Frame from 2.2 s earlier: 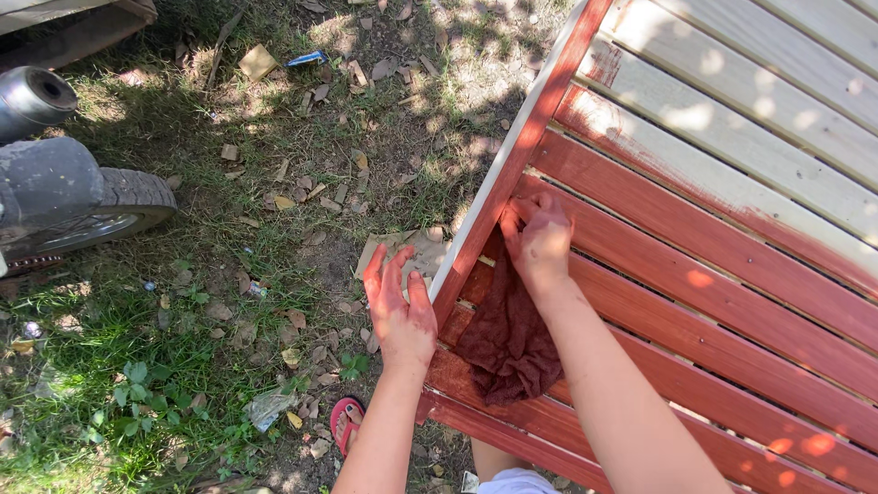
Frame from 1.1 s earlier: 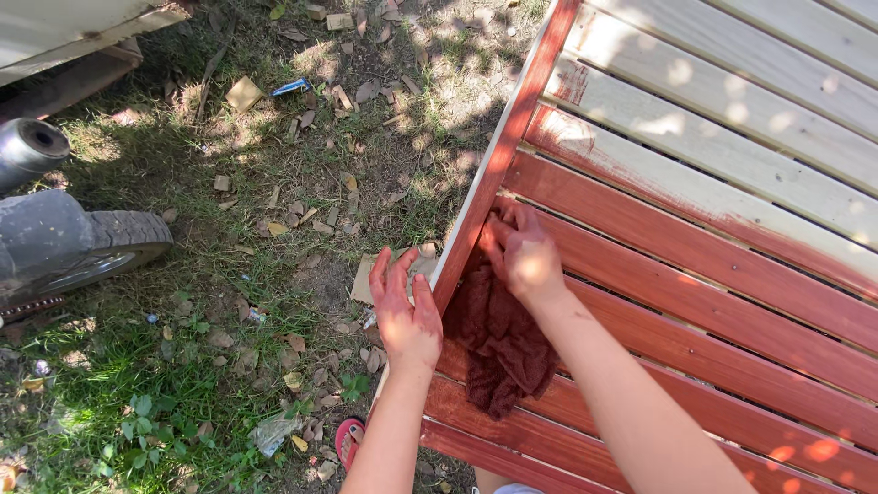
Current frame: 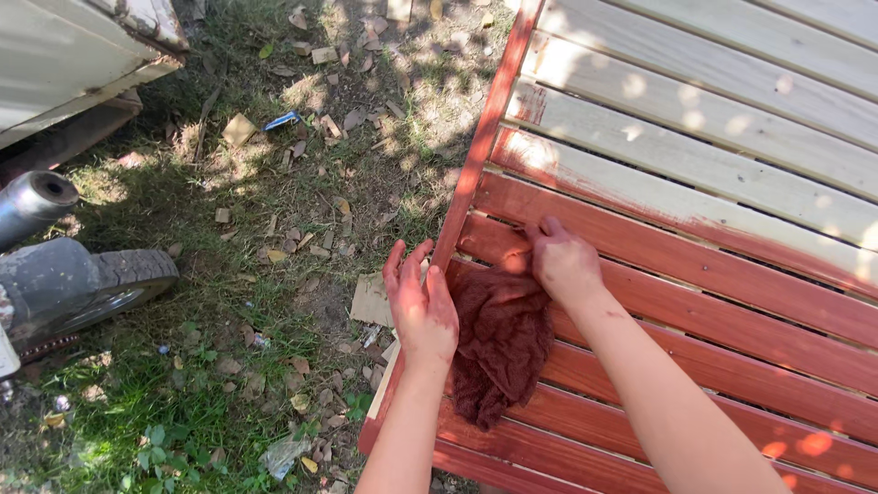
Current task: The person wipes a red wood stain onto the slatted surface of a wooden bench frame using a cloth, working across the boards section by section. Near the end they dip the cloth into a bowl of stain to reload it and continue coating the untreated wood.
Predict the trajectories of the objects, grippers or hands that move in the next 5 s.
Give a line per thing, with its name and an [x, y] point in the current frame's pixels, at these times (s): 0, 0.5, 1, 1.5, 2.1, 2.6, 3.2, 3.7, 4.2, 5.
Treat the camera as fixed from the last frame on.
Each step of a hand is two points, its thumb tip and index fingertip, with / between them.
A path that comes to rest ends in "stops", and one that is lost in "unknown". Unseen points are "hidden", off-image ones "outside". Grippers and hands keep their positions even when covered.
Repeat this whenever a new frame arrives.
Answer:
dark red stained cloth: [497, 338] [499, 345] [506, 213] [540, 226] [663, 273] [774, 309] [472, 207] [842, 368] [450, 275] [524, 367]
left hand: [433, 267]/[428, 246] [447, 268]/[442, 248] [425, 250]/[426, 227] [491, 228]/[492, 201] [627, 258]/[623, 230] [563, 232]/[553, 211] [464, 216]/[457, 193] [509, 249]/[511, 225] [471, 233]/[473, 206] [459, 267]/[460, 242]
right hand: [539, 250]/[531, 227] [505, 381]/[504, 312] [487, 230]/[505, 187] [514, 239]/[520, 205] [645, 287]/[653, 253] [720, 315]/[760, 289] [440, 237]/[450, 193] [799, 348]/[855, 338] [409, 316]/[428, 269] [477, 396]/[516, 352]

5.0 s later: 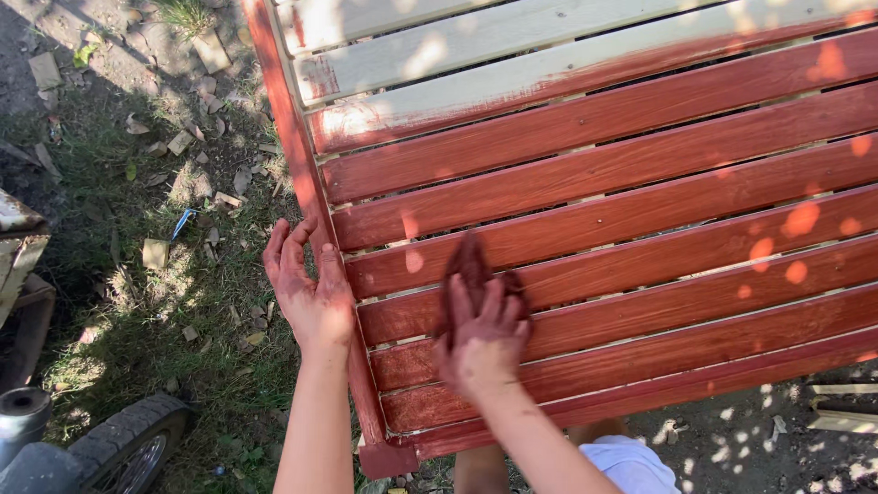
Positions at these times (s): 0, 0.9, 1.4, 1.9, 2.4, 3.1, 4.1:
dark red stained cloth: [479, 294] [475, 343] [509, 363] [422, 379] [659, 323] [540, 348] [767, 313]
left hand: [328, 244]/[318, 220] [356, 248]/[341, 221] [345, 275]/[330, 249] [331, 297]/[315, 278] [420, 287]/[408, 260] [556, 299]/[557, 268] [766, 341]/[785, 292]
right hand: [450, 345]/[464, 285] [461, 399]/[445, 350] [532, 421]/[499, 391] [427, 433]/[414, 421] [661, 359]/[649, 339] [501, 376]/[516, 333] [838, 404]/[834, 392]

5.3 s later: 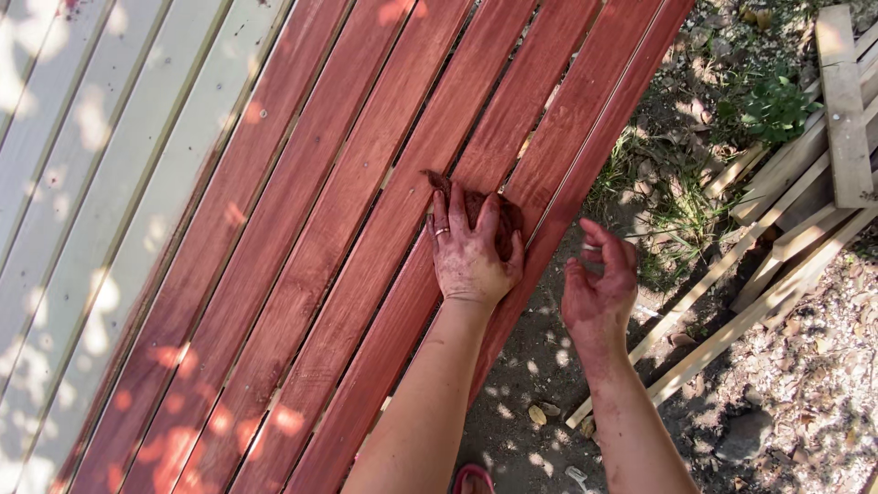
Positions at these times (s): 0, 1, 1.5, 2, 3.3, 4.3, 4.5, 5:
dark red stained cloth: [479, 220] outside outside outside [559, 138] [396, 169] [510, 16] outside
left hand: [514, 235]/[492, 193] outside outside outside [588, 179]/[568, 110] [394, 152]/[338, 211] outside/[447, 49] outside
right hand: [570, 262]/[578, 227] outside outside outside [691, 76]/[675, 55] [472, 100]/[433, 125] outside/[494, 4] outside

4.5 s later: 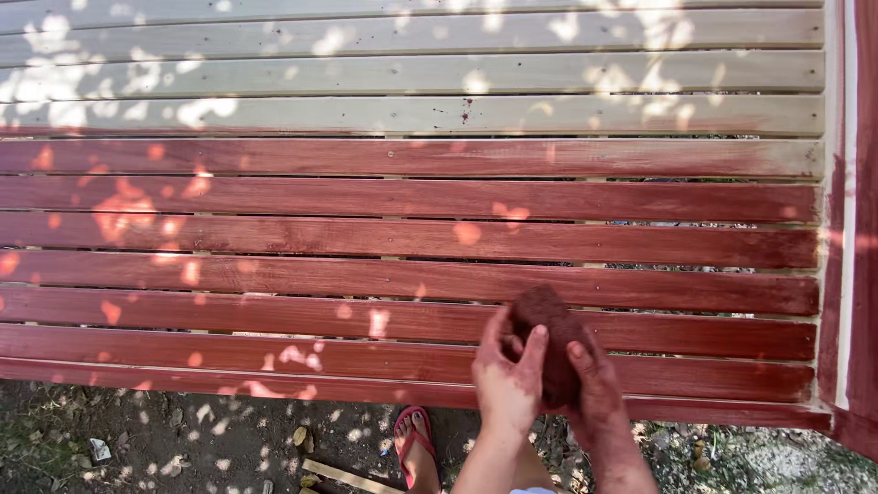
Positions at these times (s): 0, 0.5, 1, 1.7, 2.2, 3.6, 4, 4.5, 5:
dark red stained cloth: [545, 344] [661, 342] [779, 277] [763, 267] [414, 269] [392, 208] [628, 216] [687, 224] [196, 228]
left hand: [544, 328]/[505, 306] [652, 310]/[651, 310] [641, 287]/[629, 272] [467, 296]/[467, 285] [375, 292]/[371, 278] [333, 328]/[324, 317] [367, 294]/[363, 283] [315, 320]/[311, 311] [148, 387]/[140, 380]
right hand: [571, 348]/[564, 316] [680, 339]/[686, 313] [780, 287]/[833, 264] [716, 267]/[740, 263] [394, 301]/[397, 270] [359, 254]/[354, 227] [607, 249]/[605, 232] [652, 223]/[666, 209] [192, 279]/[176, 262]

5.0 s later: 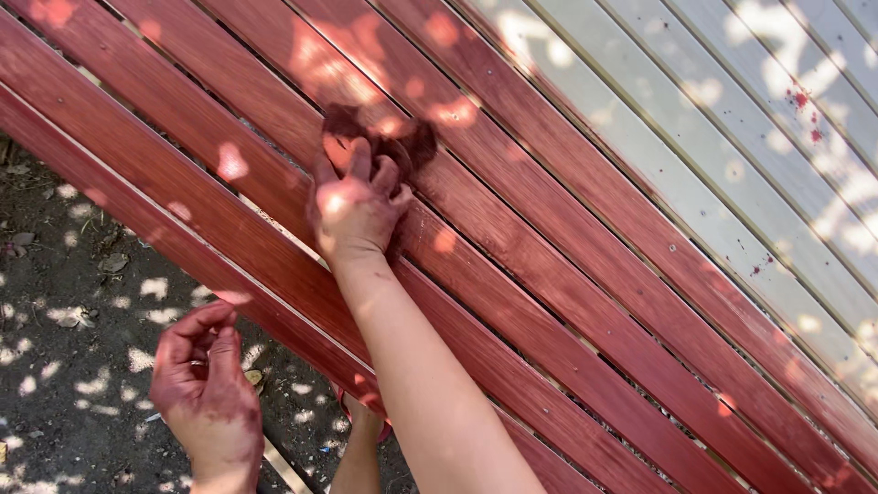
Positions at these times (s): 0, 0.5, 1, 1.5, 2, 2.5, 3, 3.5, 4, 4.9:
dark red stained cloth: [376, 154] [561, 351] [521, 284] [458, 217] [647, 394] [528, 277] [297, 51] [548, 282] [354, 92] [437, 145]
left hand: [235, 323]/[230, 309] [352, 311]/[349, 301] [356, 330]/[354, 318] [336, 309]/[334, 293] [381, 313]/[380, 301] [322, 300]/[321, 287] [268, 276]/[275, 261] [282, 234]/[290, 222] [315, 240]/[319, 223] [303, 254]/[311, 240]
right hand: [329, 203]/[325, 171] [556, 403]/[544, 380] [498, 329]/[485, 309] [458, 266]/[429, 235] [631, 437]/[624, 403] [505, 313]/[503, 278] [289, 101]/[277, 72] [527, 310]/[517, 285] [363, 143]/[348, 116] [427, 191]/[419, 168]

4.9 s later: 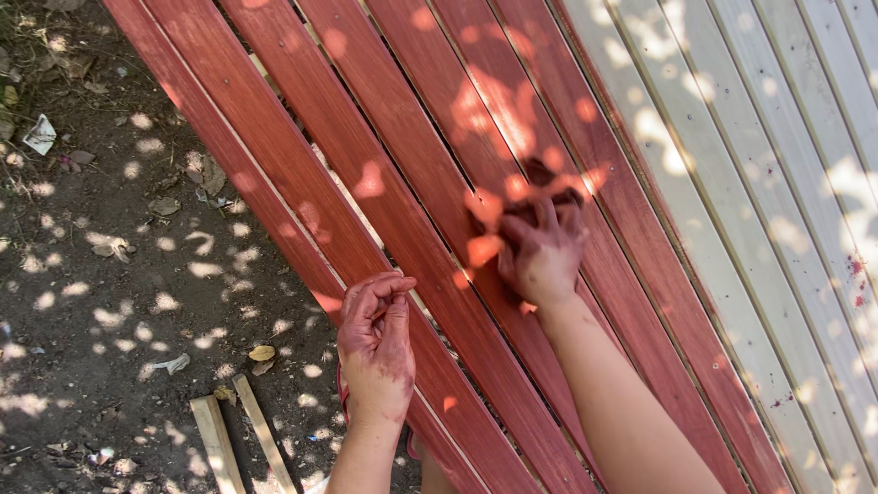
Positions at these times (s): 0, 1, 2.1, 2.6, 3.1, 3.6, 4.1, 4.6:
dark red stained cloth: [527, 213] [494, 121] [562, 179] [565, 189] [720, 493] outside [733, 483] outside
left hand: [402, 296]/[412, 285] [449, 297]/[458, 287] [452, 196]/[459, 188] [503, 214]/[512, 201] [651, 450]/[663, 446] outside [760, 441]/[786, 440] [721, 433]/[742, 413]
right hand: [503, 249]/[504, 228] [488, 159]/[495, 140] [519, 176]/[543, 161] [522, 217]/[538, 193] outside/[710, 485] outside [706, 485]/[725, 479] outside

